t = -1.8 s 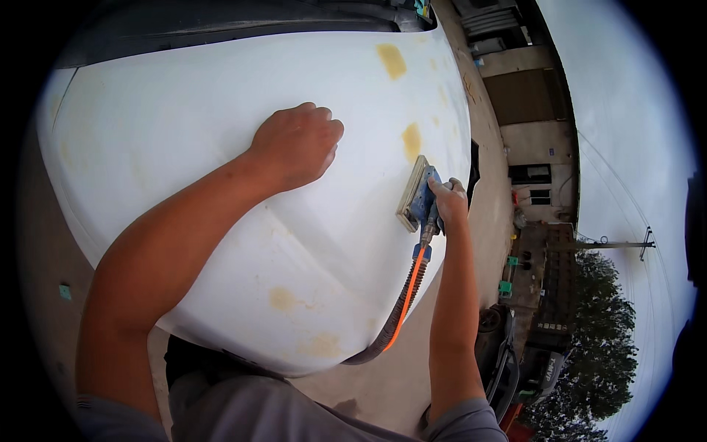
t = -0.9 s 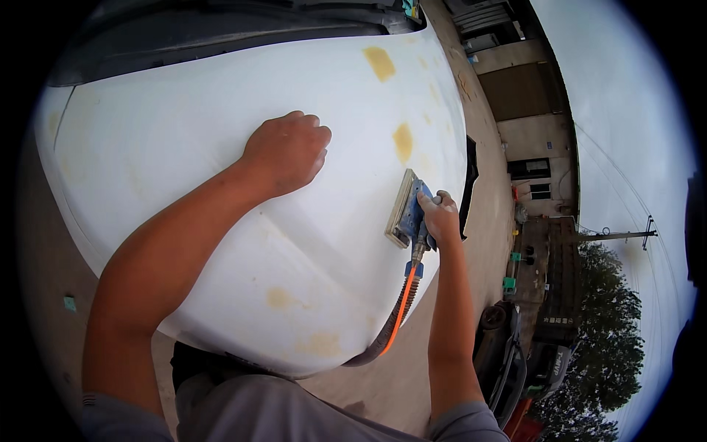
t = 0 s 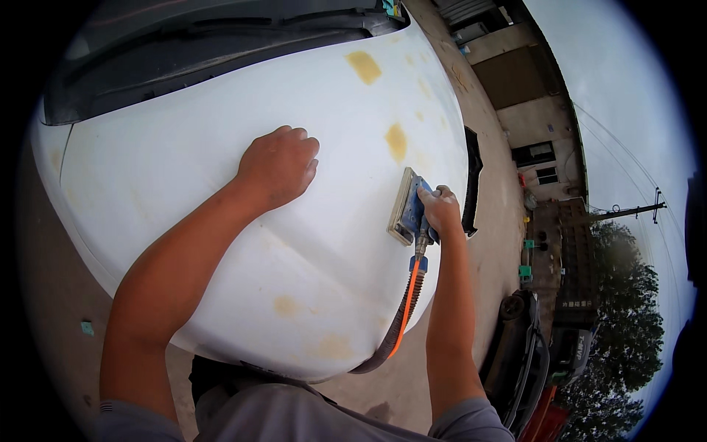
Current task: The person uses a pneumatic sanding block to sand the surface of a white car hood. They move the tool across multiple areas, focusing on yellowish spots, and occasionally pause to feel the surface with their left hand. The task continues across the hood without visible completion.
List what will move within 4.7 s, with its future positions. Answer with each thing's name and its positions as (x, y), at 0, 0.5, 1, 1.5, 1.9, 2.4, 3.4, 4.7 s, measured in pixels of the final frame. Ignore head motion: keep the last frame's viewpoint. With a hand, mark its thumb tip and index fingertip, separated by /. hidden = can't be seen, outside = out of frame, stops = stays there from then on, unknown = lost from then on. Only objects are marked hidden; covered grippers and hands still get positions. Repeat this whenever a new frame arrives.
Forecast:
blue pneumatic sander with hose: (410, 208) (403, 217) (402, 223) (399, 227) (400, 221) (398, 219) (414, 198) (410, 202)
right hand: (422, 187)/(438, 190) (414, 199)/(429, 201) (408, 207)/(424, 208) (404, 210)/(421, 214) (404, 208)/(422, 209) (402, 205)/(425, 202) (424, 179)/(440, 182) (424, 182)/(440, 184)

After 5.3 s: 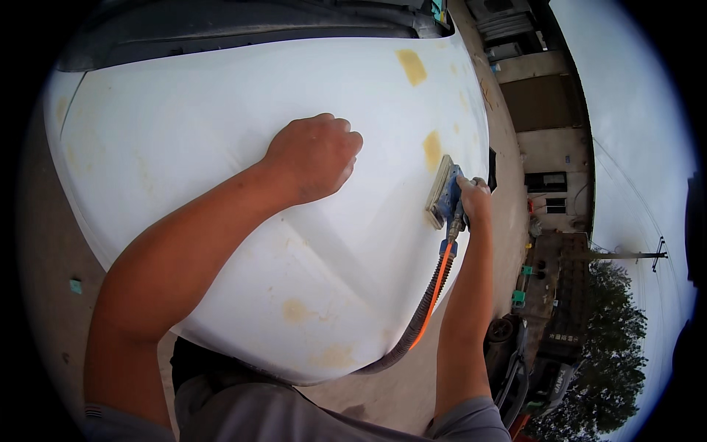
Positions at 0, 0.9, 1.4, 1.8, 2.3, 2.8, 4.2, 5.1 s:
blue pneumatic sander with hose: (445, 193) (431, 226) (429, 225) (448, 189) (435, 214) (424, 230) (441, 208) (438, 214)
right hand: (460, 175)/(471, 181) (448, 208)/(463, 210) (446, 210)/(461, 212) (461, 169)/(469, 178) (451, 198)/(464, 200) (440, 218)/(454, 219) (454, 193)/(467, 194) (452, 199)/(466, 199)

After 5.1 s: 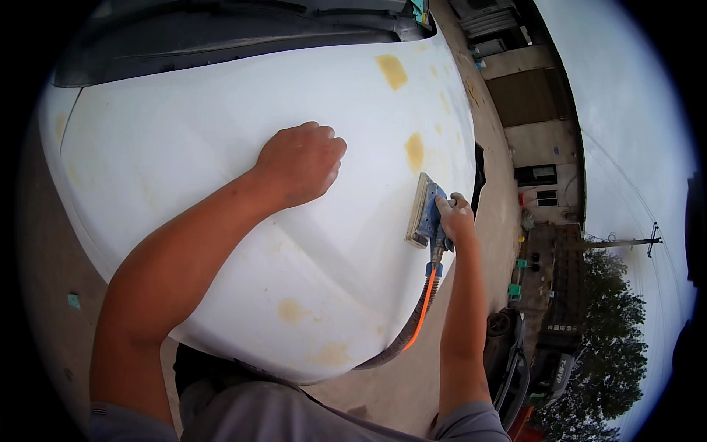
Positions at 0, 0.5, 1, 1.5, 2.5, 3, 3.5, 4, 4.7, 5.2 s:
blue pneumatic sander with hose: (426, 212) (432, 200) (436, 204) (428, 193) (426, 206) (436, 190) (437, 176) (433, 189) stops
right hand: (439, 197)/(453, 196) (444, 182)/(456, 184) (447, 186)/(460, 189) (442, 173)/(453, 180) (444, 188)/(456, 195) (450, 171)/(461, 179) (447, 155)/(454, 166) (443, 174)/(456, 172) (444, 169)/(454, 161) (441, 172)/(452, 165)

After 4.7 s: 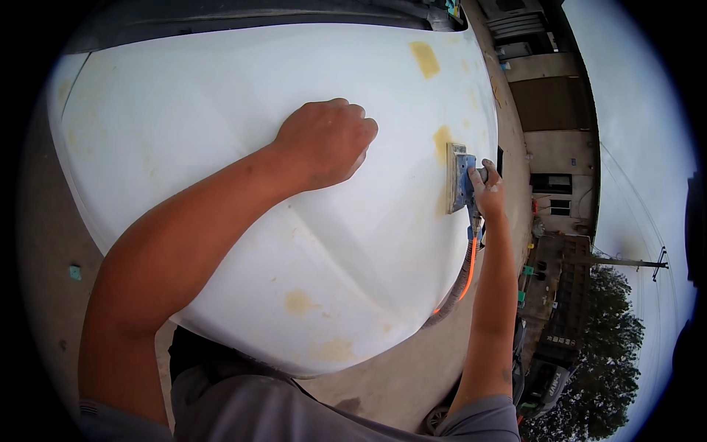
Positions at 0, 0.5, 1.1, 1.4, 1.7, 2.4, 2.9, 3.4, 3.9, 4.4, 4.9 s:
blue pneumatic sander with hose: (463, 180) (460, 181) (446, 175) (429, 185) (442, 163) (446, 154) (445, 151) (437, 152) (432, 168) (428, 155) (431, 232)
left hand: (356, 143)/(345, 142) (351, 141)/(341, 142) (335, 141)/(323, 139) (333, 140)/(320, 137) (330, 139)/(318, 136) (337, 121)/(323, 117) (344, 133)/(333, 125) (342, 134)/(333, 125) (342, 135)/(335, 128) (334, 125)/(325, 117) (320, 96)/(311, 92)
right hand: (472, 167)/(483, 160) (469, 169)/(480, 163) (456, 164)/(466, 160) (438, 180)/(449, 170) (451, 154)/(459, 150) (452, 140)/(459, 140) (453, 136)/(460, 136) (445, 141)/(452, 142) (438, 159)/(449, 152) (435, 144)/(444, 142) (428, 242)/(465, 222)

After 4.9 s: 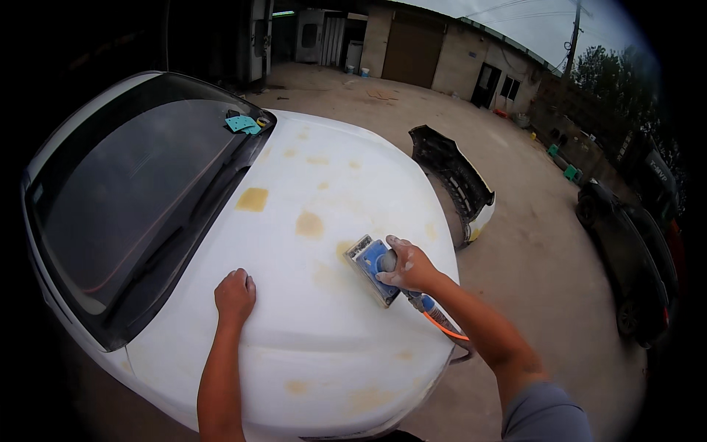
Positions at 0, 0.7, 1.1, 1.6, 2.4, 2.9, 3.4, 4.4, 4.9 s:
blue pneumatic sander with hose: (377, 269) (513, 388) (534, 388) (543, 380) (527, 323) (505, 321) (503, 328) (628, 330) (620, 332)
perforated teal sandpaper sheet: hidden (509, 385) (539, 388) (551, 379) (488, 290) (481, 320) (483, 336) (626, 348) hidden
left hand: (247, 278)/(242, 282) (454, 402)/(472, 378) (507, 424)/(524, 409) (538, 394)/(543, 393) (481, 280)/(480, 281) (479, 311)/(478, 310) (480, 328)/(478, 326) (639, 348)/(609, 338) (618, 356)/(588, 350)
right hand: (380, 276)/(390, 237) (538, 387)/(524, 368) (548, 395)/(543, 378) (554, 383)/(545, 371) (530, 332)/(539, 319) (507, 334)/(515, 314) (510, 340)/(509, 317) (641, 320)/(617, 298) (632, 320)/(607, 290)

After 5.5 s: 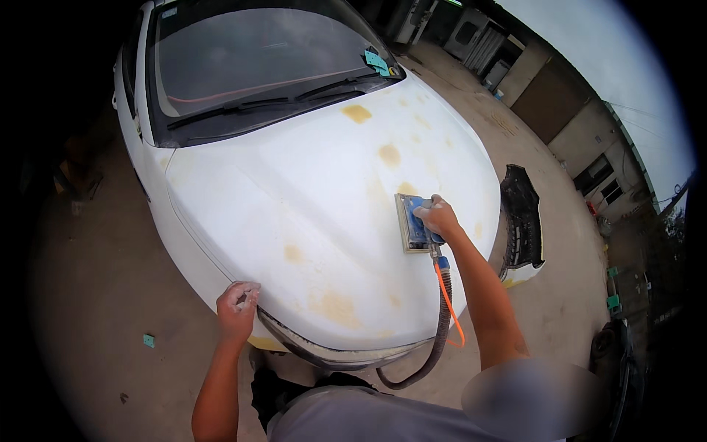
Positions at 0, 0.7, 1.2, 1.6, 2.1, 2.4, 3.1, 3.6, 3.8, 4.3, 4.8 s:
blue pneumatic sander with hose: (416, 222) (417, 198) (415, 210) (412, 205) (406, 226) (414, 216) (417, 209) (411, 211) (412, 208) (414, 197) (405, 204)
left hand: (256, 290)/(258, 287) (278, 138)/(272, 129) (279, 126)/(266, 132) stops
right hand: (417, 212)/(435, 199) (407, 191)/(434, 188) (409, 204)/(436, 200) (406, 199)/(432, 196) (404, 214)/(431, 207) (408, 208)/(435, 206) (406, 204)/(433, 202) (405, 202)/(432, 199) (405, 197)/(432, 197) (403, 188)/(428, 189) (398, 196)/(425, 193)

